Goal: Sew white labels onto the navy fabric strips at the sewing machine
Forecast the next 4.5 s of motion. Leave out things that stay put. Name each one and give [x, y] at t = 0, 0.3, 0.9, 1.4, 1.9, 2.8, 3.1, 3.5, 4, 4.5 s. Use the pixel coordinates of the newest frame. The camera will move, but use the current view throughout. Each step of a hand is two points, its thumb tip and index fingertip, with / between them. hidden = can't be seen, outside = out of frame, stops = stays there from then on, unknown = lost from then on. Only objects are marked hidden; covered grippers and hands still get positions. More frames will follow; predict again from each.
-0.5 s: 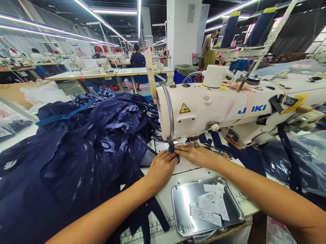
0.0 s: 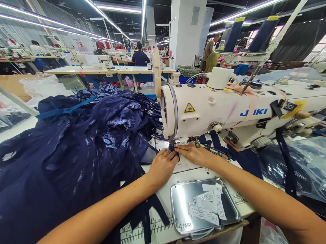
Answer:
left hand: [174, 160]/[177, 159] [175, 157]/[177, 158] [170, 159]/[175, 156] [162, 155]/[169, 148] [165, 162]/[173, 156] [169, 156]/[170, 154] [173, 154]/[172, 156] [174, 155]/[172, 157] [166, 162]/[173, 157] [164, 161]/[173, 156]
right hand: [183, 152]/[174, 151] [182, 151]/[172, 150] [181, 151]/[174, 148] [177, 161]/[173, 153] [181, 157]/[175, 155] [181, 157]/[175, 156] [181, 155]/[175, 155] [181, 155]/[177, 156] [180, 158]/[176, 156] [179, 158]/[175, 155]

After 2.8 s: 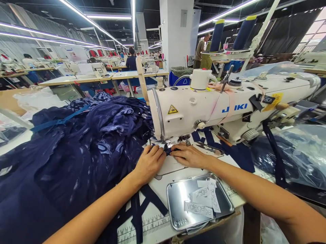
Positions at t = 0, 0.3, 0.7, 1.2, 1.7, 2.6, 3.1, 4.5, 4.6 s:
left hand: [163, 157]/[165, 155] [168, 155]/[167, 157] [169, 156]/[167, 158] [161, 163]/[168, 157] [159, 162]/[168, 157] [158, 156]/[159, 151] [158, 151]/[162, 147] [159, 147]/[161, 146] [159, 147]/[161, 146]
right hand: [175, 156]/[169, 157] [176, 155]/[170, 155] [175, 155]/[171, 156] [175, 158]/[171, 157] [174, 158]/[170, 156] [172, 154]/[170, 145] [182, 157]/[179, 156] [175, 155]/[173, 157] [175, 155]/[174, 157]

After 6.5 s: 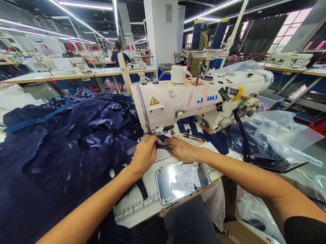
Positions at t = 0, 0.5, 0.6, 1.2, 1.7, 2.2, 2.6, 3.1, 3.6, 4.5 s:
navy fabric strip: [162, 146] [152, 153] [154, 153] [154, 151] [153, 150] [154, 149] [152, 151] [153, 150] [152, 152] [145, 150]
white label: hidden hidden hidden hidden hidden hidden hidden hidden [173, 183] [148, 157]
left hand: [153, 144]/[158, 144] [152, 152]/[150, 155] [154, 153]/[151, 157] [155, 153]/[153, 156] [155, 153]/[152, 155] [154, 151]/[152, 152] [152, 151]/[152, 149] [154, 150]/[154, 151] [154, 152]/[154, 152] [152, 153]/[151, 154]
right hand: [170, 151]/[167, 151] [196, 147]/[195, 150] [206, 157]/[207, 161] [197, 157]/[186, 159] [206, 153]/[195, 152] [234, 179]/[236, 187] [226, 184]/[228, 190] [199, 169]/[197, 172] [175, 187]/[173, 184] [153, 152]/[156, 153]

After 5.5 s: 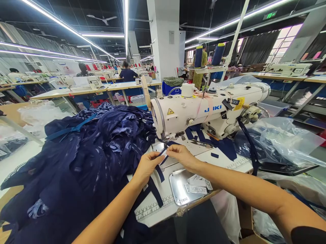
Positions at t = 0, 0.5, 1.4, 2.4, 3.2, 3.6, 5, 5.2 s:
navy fabric strip: [161, 152] [160, 153] [169, 153] [161, 154] [168, 156] [170, 158] [168, 153] [169, 154]
left hand: [167, 156]/[166, 156] [165, 152]/[165, 155] [168, 156]/[166, 160] [160, 156]/[159, 160] [167, 161]/[166, 164] [168, 165]/[167, 167] [166, 156]/[166, 157] [166, 156]/[166, 159]
right hand: [166, 152]/[169, 154] [185, 140]/[184, 141] [184, 141]/[183, 144] [169, 153]/[170, 153] [171, 153]/[171, 154] [173, 156]/[171, 159] [171, 152]/[172, 155] [171, 152]/[172, 155]

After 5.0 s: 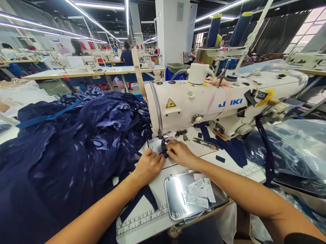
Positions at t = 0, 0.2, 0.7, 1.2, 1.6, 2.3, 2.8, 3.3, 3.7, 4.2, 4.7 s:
navy fabric strip: [165, 154] [165, 154] [165, 155] [163, 158] [167, 151] [167, 150] [167, 148] [165, 146] [158, 146] [164, 145] [164, 145]
left hand: [162, 157]/[162, 158] [162, 158]/[162, 160] [163, 158]/[162, 160] [158, 167]/[161, 166] [165, 158]/[168, 158] [167, 156]/[169, 157] [167, 153]/[169, 154] [163, 155]/[166, 153] [147, 148]/[153, 146] [162, 153]/[165, 152] [156, 158]/[166, 153]
right hand: [168, 152]/[169, 156] [168, 152]/[169, 155] [169, 155]/[164, 157] [171, 159]/[166, 157] [175, 150]/[167, 148] [176, 149]/[166, 147] [174, 146]/[166, 145] [173, 146]/[166, 143] [170, 158]/[166, 150] [172, 151]/[166, 151] [174, 151]/[167, 151]

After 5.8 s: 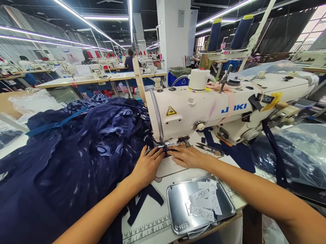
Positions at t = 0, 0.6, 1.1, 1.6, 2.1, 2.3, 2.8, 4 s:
navy fabric strip: [165, 149] [169, 151] [171, 152] [168, 153] [166, 152] [168, 152] [174, 148] [180, 150]
navy fabric strip: [155, 195] [155, 195] [155, 195] [155, 195] [155, 195] [155, 195] [159, 191] [171, 180]
left hand: [155, 162]/[165, 155] [155, 156]/[156, 149] [158, 153]/[162, 148] [159, 152]/[162, 148] [160, 149]/[162, 147] [156, 152]/[160, 150] [148, 189]/[153, 192] [154, 173]/[160, 178]
right hand: [173, 159]/[168, 153] [172, 160]/[173, 148] [181, 155]/[180, 160] [179, 157]/[177, 160] [178, 157]/[175, 159] [181, 151]/[177, 152] [183, 149]/[182, 148] [205, 197]/[201, 203]

